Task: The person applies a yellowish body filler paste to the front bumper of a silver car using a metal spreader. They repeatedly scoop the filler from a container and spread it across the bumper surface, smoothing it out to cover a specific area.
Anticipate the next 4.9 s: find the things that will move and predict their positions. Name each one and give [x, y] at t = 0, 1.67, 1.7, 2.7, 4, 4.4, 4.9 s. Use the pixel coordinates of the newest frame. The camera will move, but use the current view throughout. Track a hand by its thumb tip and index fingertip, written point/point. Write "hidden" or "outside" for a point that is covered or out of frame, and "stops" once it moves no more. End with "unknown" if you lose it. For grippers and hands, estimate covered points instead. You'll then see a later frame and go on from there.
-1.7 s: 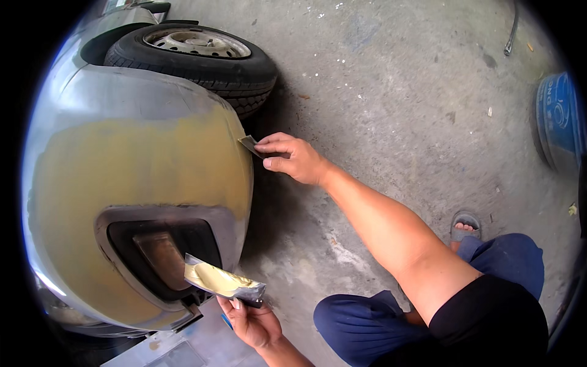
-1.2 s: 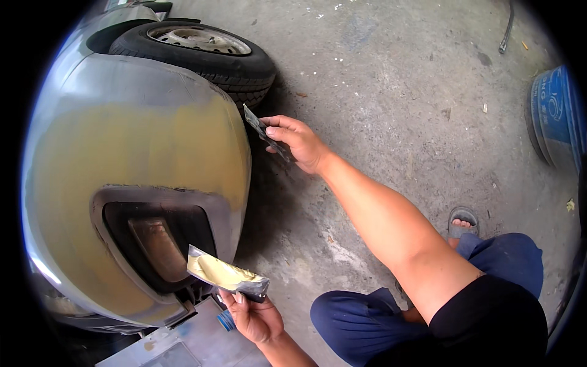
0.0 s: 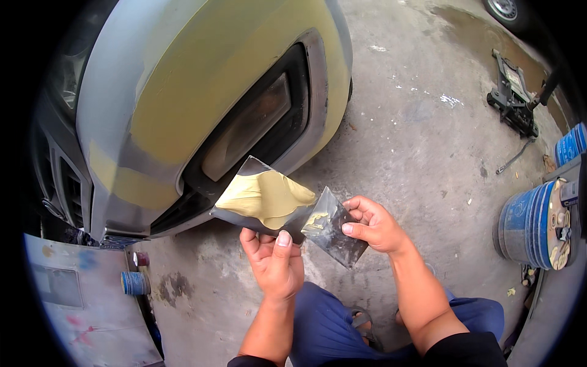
metal plate with yellow filler: [264, 202] [317, 197] [315, 197] [335, 207] stops
thin metal spreader: [335, 228] [388, 185] [390, 175] [363, 121] [371, 84] [371, 76] [365, 67]
left hand: [286, 237]/[262, 210] [321, 224]/[311, 205] [319, 224]/[309, 205] [328, 220]/[326, 204] stops
right hand: [346, 227]/[337, 210] [394, 207]/[378, 189] [396, 199]/[382, 180] [364, 140]/[344, 130] [385, 108]/[351, 98] [384, 101]/[351, 85] [370, 94]/[346, 71]

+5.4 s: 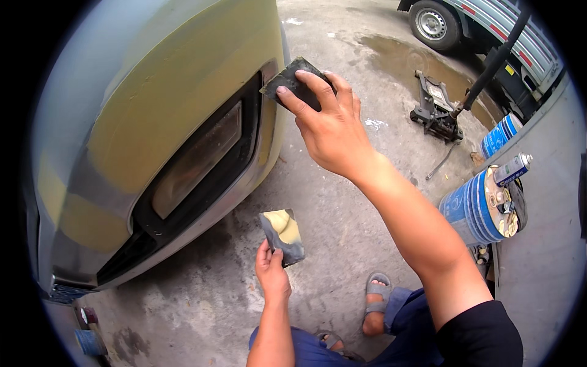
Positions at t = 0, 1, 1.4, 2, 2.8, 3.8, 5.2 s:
metal plate with yellow filler: [283, 237] [283, 236] [282, 236] [278, 238] [254, 242] [238, 238] [210, 256]
thin metal spreader: [300, 87] [313, 95] [318, 98] [310, 131] [284, 168] [291, 238] [257, 204]
left hand: [277, 250]/[270, 236] [277, 249]/[270, 235] [276, 250]/[268, 237] [274, 252]/[266, 238] [255, 258]/[244, 243] [246, 260]/[228, 247] [217, 274]/[200, 265]

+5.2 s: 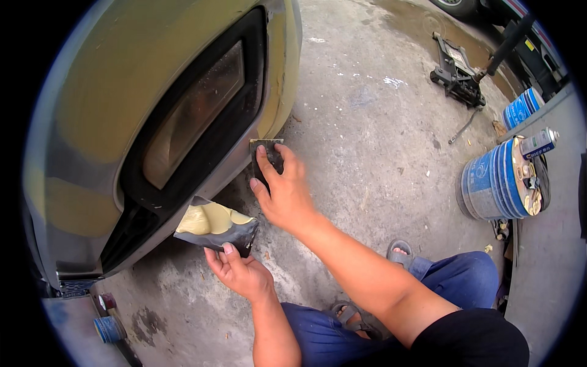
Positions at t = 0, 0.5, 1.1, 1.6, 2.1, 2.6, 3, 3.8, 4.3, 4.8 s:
metal plate with yellow filler: [217, 227] [239, 219] [220, 220] [219, 224] [216, 226] [233, 223] [235, 220] [235, 220] [232, 223] [231, 226]
thin metal spreader: [268, 164] [300, 222] [297, 193] [280, 143] [264, 169] [301, 213] [313, 43] [302, 82] [295, 110] [277, 146]
left hand: [226, 246]/[207, 237] [240, 240]/[224, 222] [231, 243]/[213, 232] [227, 246]/[211, 235] [224, 246]/[207, 236] [234, 241]/[219, 223] [237, 240]/[223, 223] [239, 240]/[224, 224] [235, 243]/[220, 228] [234, 245]/[218, 230]
right hand: [258, 183]/[261, 152] [305, 244]/[290, 225] [299, 211]/[293, 184] [268, 163]/[274, 129] [254, 185]/[258, 154] [308, 232]/[290, 209] [312, 76]/[297, 42] [301, 110]/[288, 80] [290, 135]/[283, 105] [269, 168]/[269, 137]

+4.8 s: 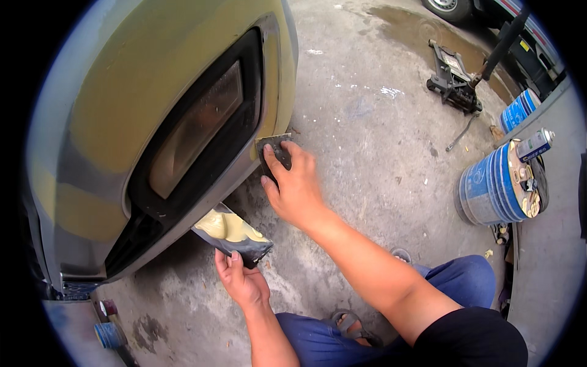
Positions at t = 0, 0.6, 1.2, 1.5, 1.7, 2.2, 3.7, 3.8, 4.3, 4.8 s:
metal plate with yellow filler: [232, 235] [238, 229] [241, 221] [252, 217] [241, 222] hidden [243, 224] [244, 225] [253, 224] [253, 218]
thin metal spreader: [276, 159] [295, 228] [288, 213] [286, 223] [303, 171] [304, 55] [287, 134] [285, 140] [286, 230] [293, 212]
left hand: [235, 253]/[220, 238] [240, 249]/[227, 232] [248, 244]/[232, 229] [260, 245]/[243, 229] [255, 246]/[236, 232] unknown
right hand: [268, 179]/[268, 150] [302, 249]/[285, 229] [301, 237]/[285, 218] [299, 242]/[283, 226] [310, 192]/[300, 165] [305, 87]/[291, 51] [279, 157]/[275, 125] [276, 162]/[274, 131] [298, 249]/[281, 227] [309, 236]/[292, 218]

